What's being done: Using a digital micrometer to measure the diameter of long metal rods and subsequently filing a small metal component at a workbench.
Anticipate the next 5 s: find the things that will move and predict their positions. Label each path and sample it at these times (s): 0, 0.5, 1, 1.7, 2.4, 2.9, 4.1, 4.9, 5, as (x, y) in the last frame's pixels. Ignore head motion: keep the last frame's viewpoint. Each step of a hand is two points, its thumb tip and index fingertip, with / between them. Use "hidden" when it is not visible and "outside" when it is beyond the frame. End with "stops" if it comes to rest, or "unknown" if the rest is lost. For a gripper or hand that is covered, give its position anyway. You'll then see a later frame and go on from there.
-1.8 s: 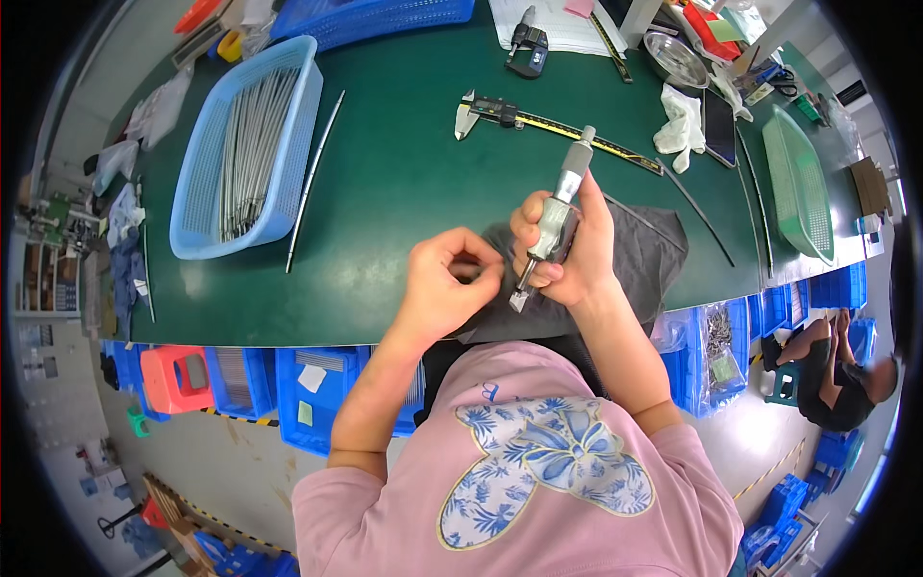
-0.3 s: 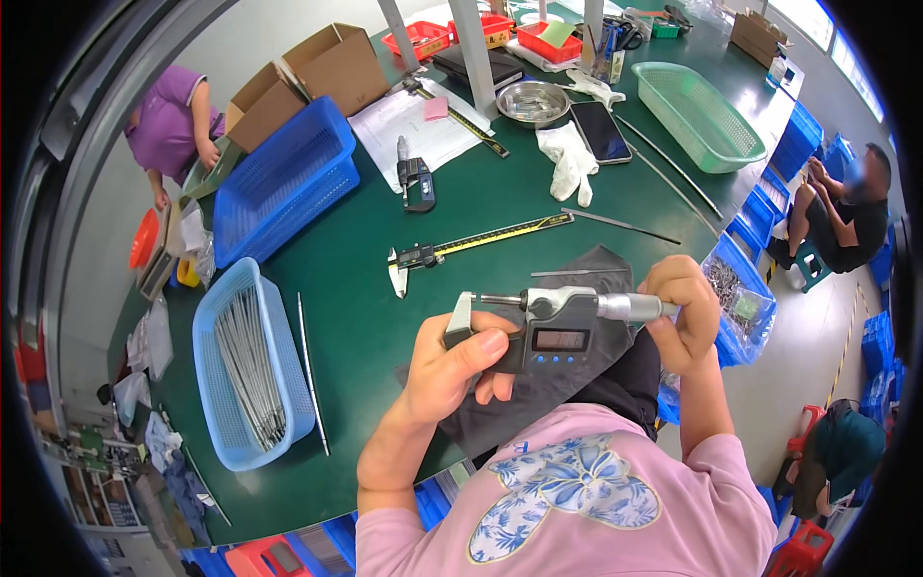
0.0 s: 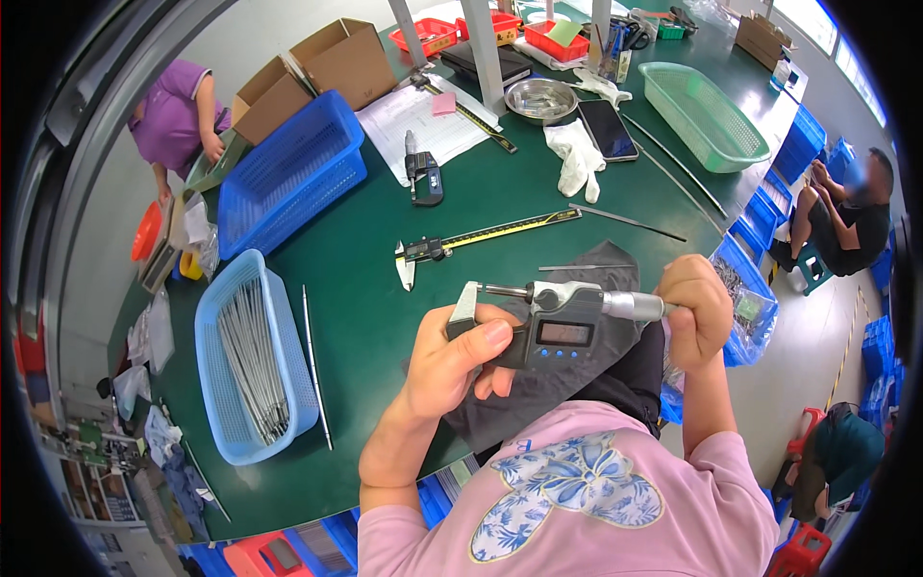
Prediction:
right hand: (660, 311)/(670, 299) (669, 318)/(670, 302) (665, 318)/(666, 301) (656, 321)/(658, 310) (561, 388)/(533, 343) (558, 361)/(533, 327) (599, 347)/(579, 324) (617, 320)/(608, 300) (617, 322)/(626, 295)

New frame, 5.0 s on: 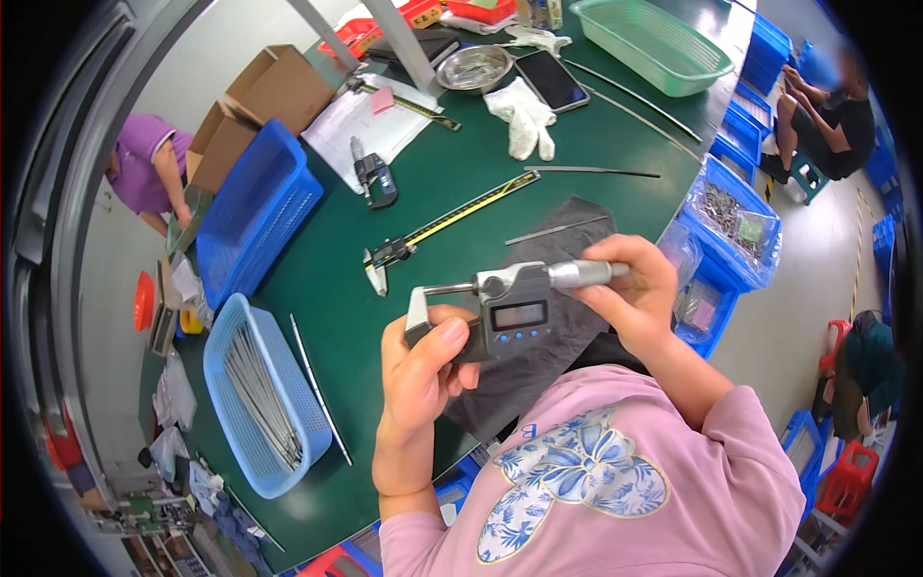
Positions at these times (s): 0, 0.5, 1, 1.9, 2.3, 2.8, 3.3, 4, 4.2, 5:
grey digital micrometer with silver thimble: (515, 299) (516, 305) (514, 299) (522, 310) (518, 300) (513, 299) (525, 307) (525, 269) (533, 279) (545, 309)
left hand: (449, 325)/(480, 326) (454, 331)/(482, 332) (457, 327)/(478, 322) (460, 336)/(487, 335) (461, 325)/(482, 323) (459, 322)/(479, 322) (465, 326)/(494, 333) (491, 303)/(504, 309) (488, 301)/(511, 315) (506, 348)/(530, 359)
right hand: (587, 288)/(591, 256) (571, 315)/(557, 288) (519, 342)/(498, 319) (615, 239)/(581, 263) (521, 346)/(500, 330) (556, 300)/(539, 290) (595, 287)/(591, 281) (603, 218)/(573, 229) (600, 247)/(583, 229) (596, 243)/(599, 250)

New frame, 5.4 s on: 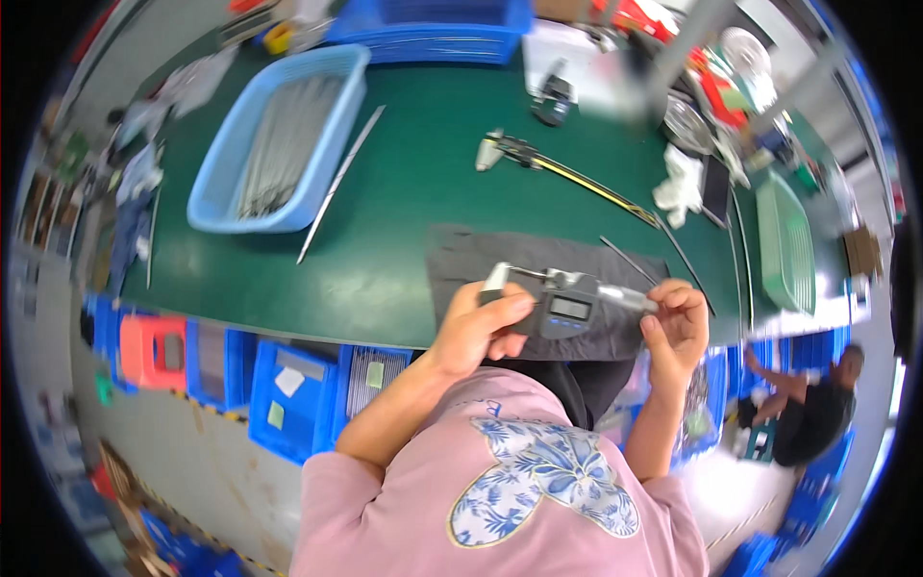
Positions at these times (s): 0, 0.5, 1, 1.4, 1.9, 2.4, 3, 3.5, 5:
grey digital micrometer with silver thimble: (568, 300) (614, 303) (638, 343) (662, 329) (708, 354) (724, 346) (708, 330) (706, 326) (700, 319)
long steel rod: (337, 182) (337, 182) (351, 181) (437, 202) (618, 232) (577, 217) stops
left hand: (523, 294)/(529, 315) (558, 329)/(551, 330) (323, 246)/(316, 241) (440, 237)/(445, 236) (641, 332)/(644, 312) (616, 300)/(610, 282) (623, 304)/(615, 292) (624, 312)/(614, 296) (616, 307)/(612, 287)
right hand: (646, 312)/(655, 295) (652, 304)/(624, 257) (705, 325)/(641, 323) (714, 312)/(659, 310) (761, 345)/(702, 327) (770, 331)/(728, 308) (766, 307)/(705, 295) (763, 303)/(704, 292) (750, 294)/(692, 280)

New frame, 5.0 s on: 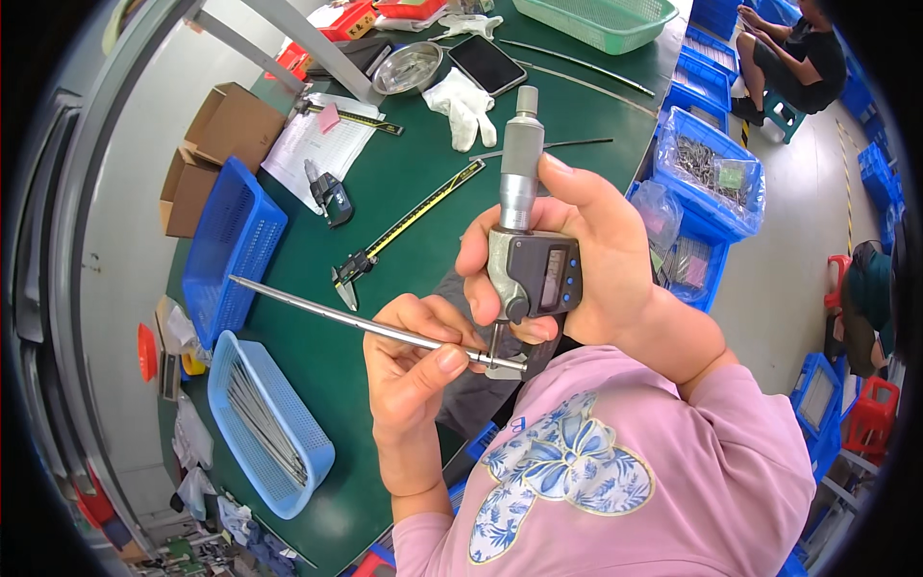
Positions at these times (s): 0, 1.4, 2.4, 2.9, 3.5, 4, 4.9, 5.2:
grey digital micrometer with silver thimble: (528, 260) (530, 261) (573, 179) (564, 211) (610, 227) (588, 243) stops
long steel rod: (375, 327) (386, 321) (481, 315) (430, 259) (414, 318) stops
left hand: (457, 354)/(443, 338) (451, 355)/(440, 336) (422, 423)/(454, 405) (432, 277)/(426, 228) (449, 324)/(463, 313) stops
right hand: (549, 148)/(471, 257) (549, 153)/(473, 263) (552, 172)/(546, 168) (541, 210)/(536, 198) (645, 124)/(568, 210) (604, 138)/(538, 239) (614, 133)/(542, 243) (611, 138)/(537, 255)

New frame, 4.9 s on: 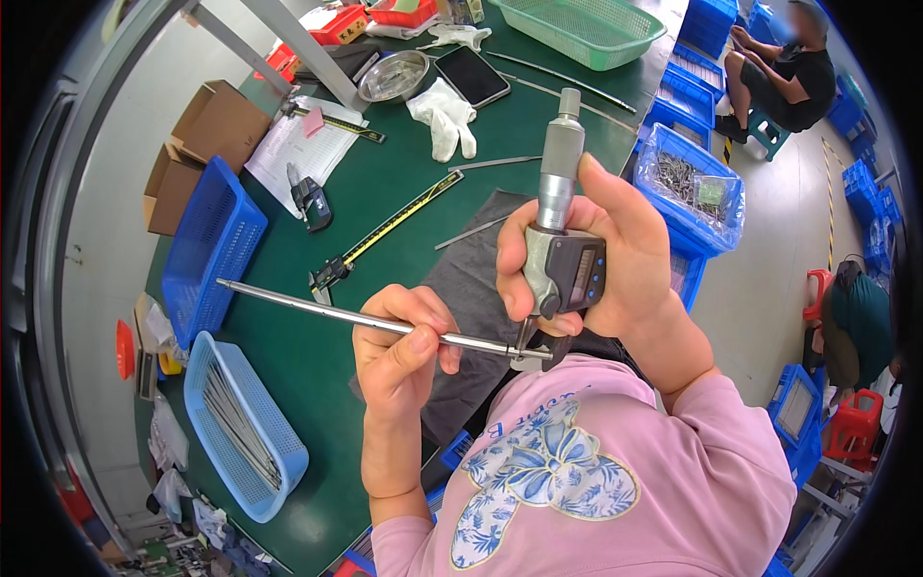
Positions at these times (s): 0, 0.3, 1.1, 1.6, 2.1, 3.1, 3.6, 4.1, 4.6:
grey digital micrometer with silver thimble: (561, 257) (559, 262) (554, 263) (544, 264) (551, 266) (547, 271) stops
left hand: (422, 334)/(434, 323) (423, 336)/(434, 325) (420, 336)/(429, 325) (410, 332)/(421, 325) (414, 336)/(423, 325) (409, 341)/(422, 330) (403, 340)/(412, 329) (406, 341)/(418, 330) (397, 341)/(410, 333)
right hand: (589, 149)/(512, 255) (585, 154)/(507, 267) (578, 156)/(500, 267) (568, 159)/(492, 267) (575, 157)/(499, 268) (574, 163)/(489, 273) (568, 165)/(479, 275) (568, 167)/(489, 271) (572, 171)/(483, 273)

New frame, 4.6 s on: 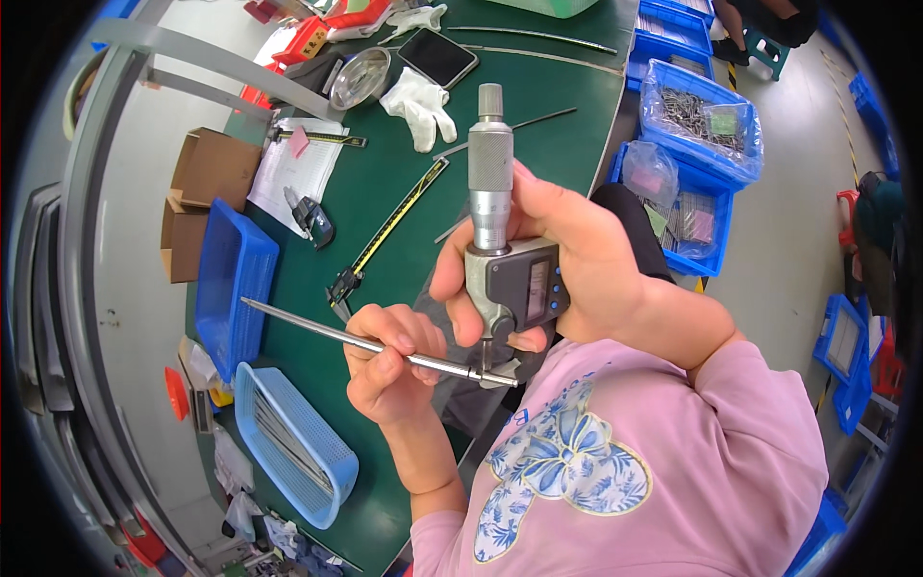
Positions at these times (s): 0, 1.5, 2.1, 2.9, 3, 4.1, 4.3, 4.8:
grey digital micrometer with silver thimble: (506, 270) (520, 265) (554, 283) (569, 277) (571, 273) (569, 86) (586, 71) (543, 70)
long steel rod: (376, 348) (375, 363) (366, 366) (458, 362) (464, 357) (240, 301) (267, 246) hidden
left hand: (386, 358)/(401, 346) (396, 382)/(408, 366) (402, 376)/(408, 358) (448, 347)/(489, 337) (457, 344)/(501, 338) (242, 278)/(244, 274) (260, 270)/(259, 266) (290, 424)/(293, 435)
right hand: (523, 147)/(446, 281) (512, 273)/(488, 297) (525, 353)/(520, 327) (553, 318)/(552, 308) (554, 314)/(553, 304) (563, 84)/(558, 67) (576, 75)/(571, 57) (539, 75)/(548, 55)

